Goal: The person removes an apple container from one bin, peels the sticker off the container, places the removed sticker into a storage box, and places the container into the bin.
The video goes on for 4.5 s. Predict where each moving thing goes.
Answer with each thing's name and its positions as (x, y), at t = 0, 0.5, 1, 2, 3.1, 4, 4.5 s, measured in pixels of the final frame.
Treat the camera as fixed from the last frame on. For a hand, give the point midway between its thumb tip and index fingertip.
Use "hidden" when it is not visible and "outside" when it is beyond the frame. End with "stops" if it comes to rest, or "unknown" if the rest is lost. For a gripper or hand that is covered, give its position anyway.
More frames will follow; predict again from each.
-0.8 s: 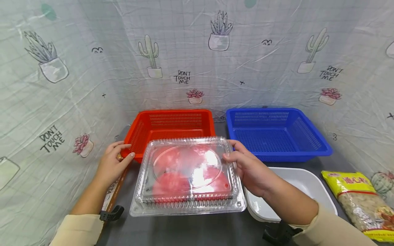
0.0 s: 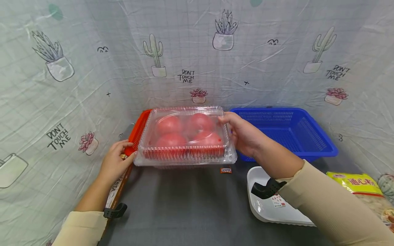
clear plastic container of red apples: (185, 137) (180, 122) (169, 122) (168, 129) (168, 130) (169, 134) (170, 134)
right hand: (216, 118) (209, 106) (192, 109) (183, 111) (186, 117) (189, 121) (198, 121)

